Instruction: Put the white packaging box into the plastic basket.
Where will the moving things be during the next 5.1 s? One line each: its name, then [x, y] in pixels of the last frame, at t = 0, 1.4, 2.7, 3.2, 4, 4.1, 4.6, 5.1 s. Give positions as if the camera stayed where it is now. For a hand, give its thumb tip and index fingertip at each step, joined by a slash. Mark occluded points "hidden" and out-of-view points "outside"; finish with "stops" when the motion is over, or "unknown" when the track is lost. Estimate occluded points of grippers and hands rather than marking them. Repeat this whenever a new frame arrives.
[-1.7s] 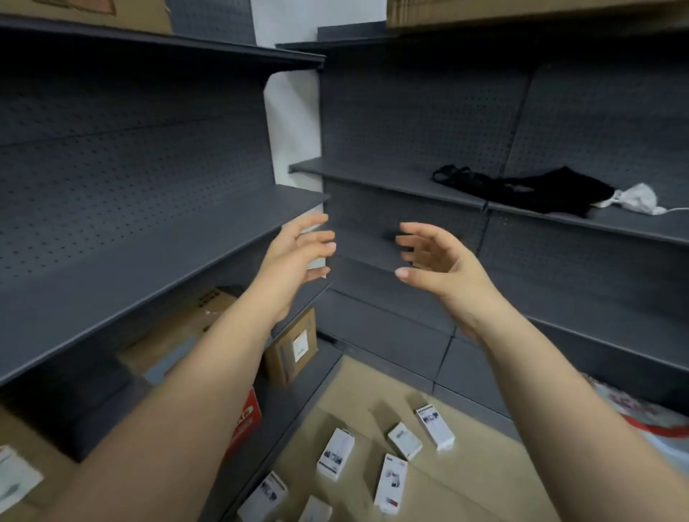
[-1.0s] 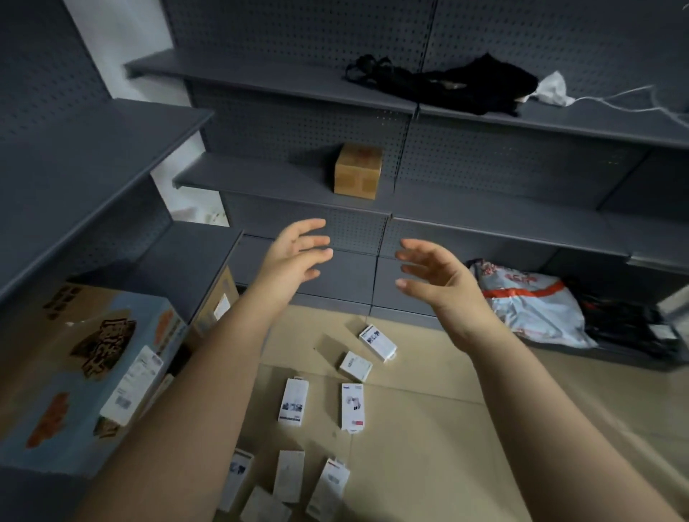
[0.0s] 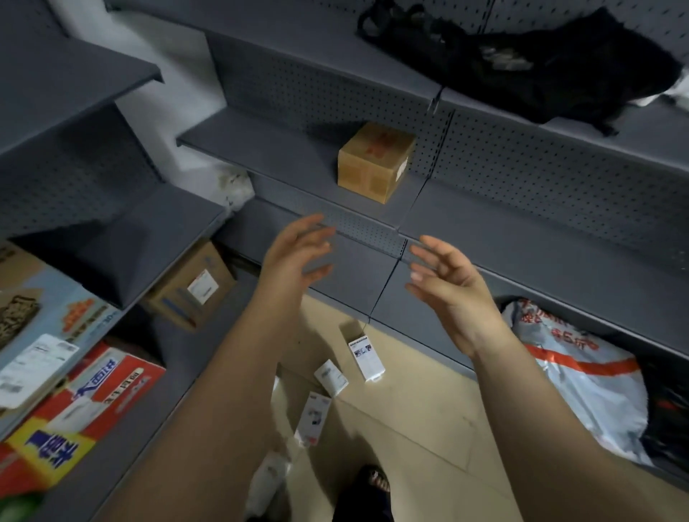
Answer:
white packaging box with hang tab: [366, 357] [366, 357] [368, 354] [355, 330] [353, 322] [353, 324] stops
left hand: [325, 247]/[325, 220] [351, 334]/[353, 328] [357, 328]/[360, 341] [334, 326]/[341, 331] [321, 323]/[330, 321] [325, 323]/[332, 321] [327, 329]/[333, 328] [331, 335]/[321, 323]
right hand: [411, 281]/[417, 241] [379, 354]/[380, 349] [387, 348]/[383, 355] [377, 332]/[375, 332] [363, 329]/[370, 322] [365, 327]/[372, 321] [377, 325]/[379, 332] [372, 327]/[377, 332]

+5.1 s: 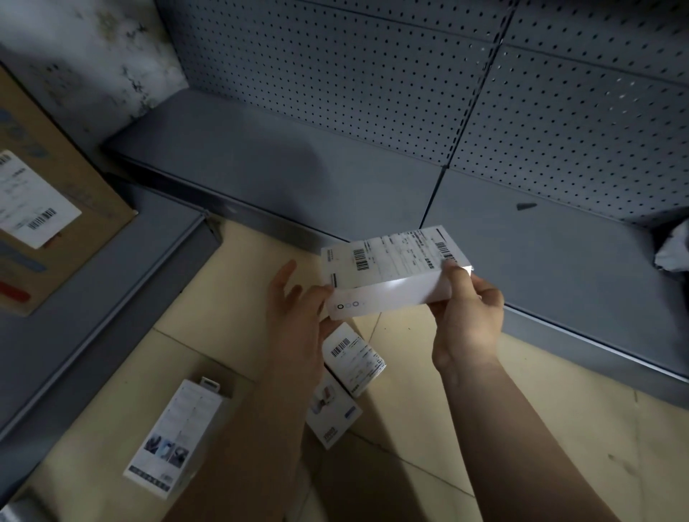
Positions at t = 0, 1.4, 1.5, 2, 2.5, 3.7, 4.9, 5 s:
white packaging box with hang tab: [394, 270] [368, 242] [365, 241] [386, 238] [350, 268] hidden hidden hidden
left hand: [331, 290]/[302, 260] [347, 291]/[341, 259] [345, 291]/[338, 259] [354, 297]/[357, 255] [295, 366]/[298, 307] unknown
right hand: [447, 261]/[460, 274] [399, 275]/[399, 260] [396, 276]/[396, 260] [434, 307]/[419, 263] [427, 377]/[419, 317] unknown

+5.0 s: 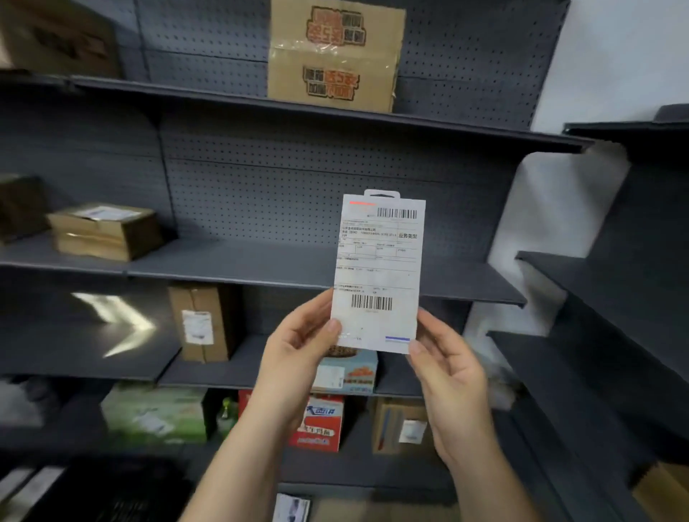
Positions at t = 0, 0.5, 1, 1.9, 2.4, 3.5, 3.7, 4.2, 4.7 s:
white packaging box with hang tab: [378, 273] [38, 311] outside outside outside [36, 353] [72, 393] [115, 499] outside
left hand: [343, 325]/[337, 294] [61, 385]/[57, 345] outside outside outside [0, 363]/[16, 353] [34, 400]/[42, 386] [72, 511]/[81, 503] outside
right hand: [407, 346]/[414, 312] [159, 369]/[159, 332] outside outside [2, 282]/[49, 263] [47, 368]/[62, 358] [86, 405]/[91, 396] [115, 498]/[123, 495] outside/[147, 520]

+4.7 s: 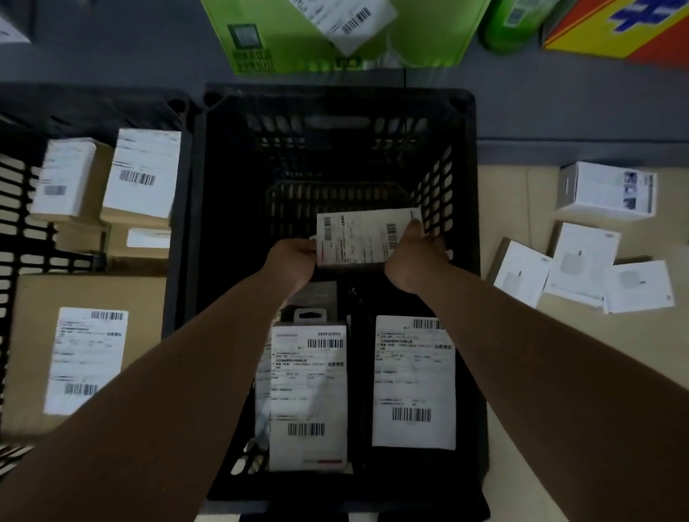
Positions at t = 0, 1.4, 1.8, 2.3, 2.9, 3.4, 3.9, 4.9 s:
white packaging box with hang tab: [367, 237] [372, 251] stops

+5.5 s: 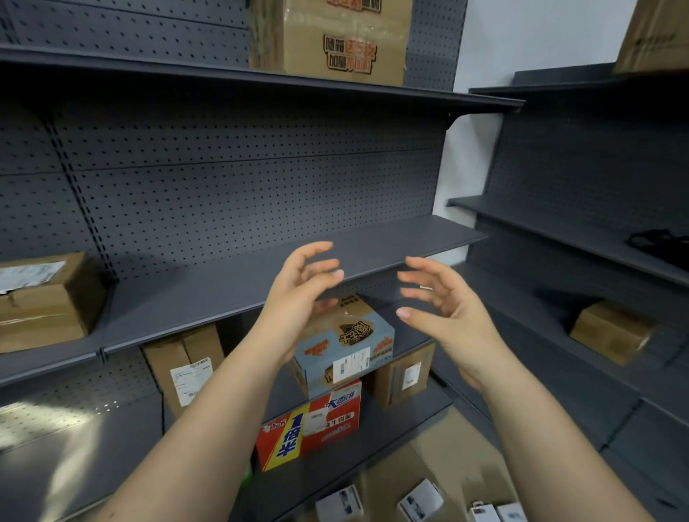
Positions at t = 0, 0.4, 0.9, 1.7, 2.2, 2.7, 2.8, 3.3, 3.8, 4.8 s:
flat white charger box: hidden hidden outside outside outside outside outside outside outside [328, 506]
left hand: [338, 271]/[334, 244] [356, 273]/[354, 242] [368, 304]/[362, 279] [331, 458]/[326, 449] [334, 514]/[330, 502] outside outside outside outside [299, 509]/[314, 507]
right hand: [398, 316]/[407, 264] [414, 301]/[417, 261] [407, 308]/[409, 276] [373, 468]/[371, 449] [369, 506]/[366, 489] outside outside outside outside [341, 488]/[334, 494]

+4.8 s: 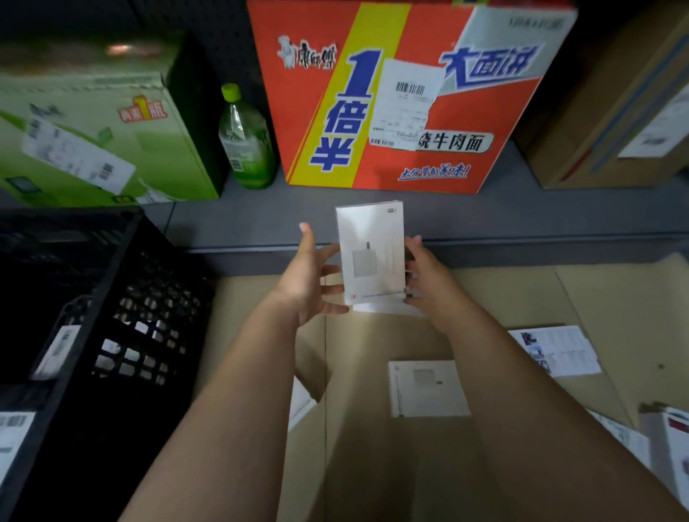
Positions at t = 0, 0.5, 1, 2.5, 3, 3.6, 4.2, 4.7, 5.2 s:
flat white charger box: [371, 252] [382, 218] [373, 196] outside hidden hidden hidden hidden hidden
left hand: [304, 221]/[343, 245] [330, 206]/[342, 222] [327, 204]/[336, 203] [321, 35]/outside outside unknown
right hand: [412, 233]/[392, 243] [431, 178]/[416, 198] [414, 210]/[409, 197] outside outside unknown

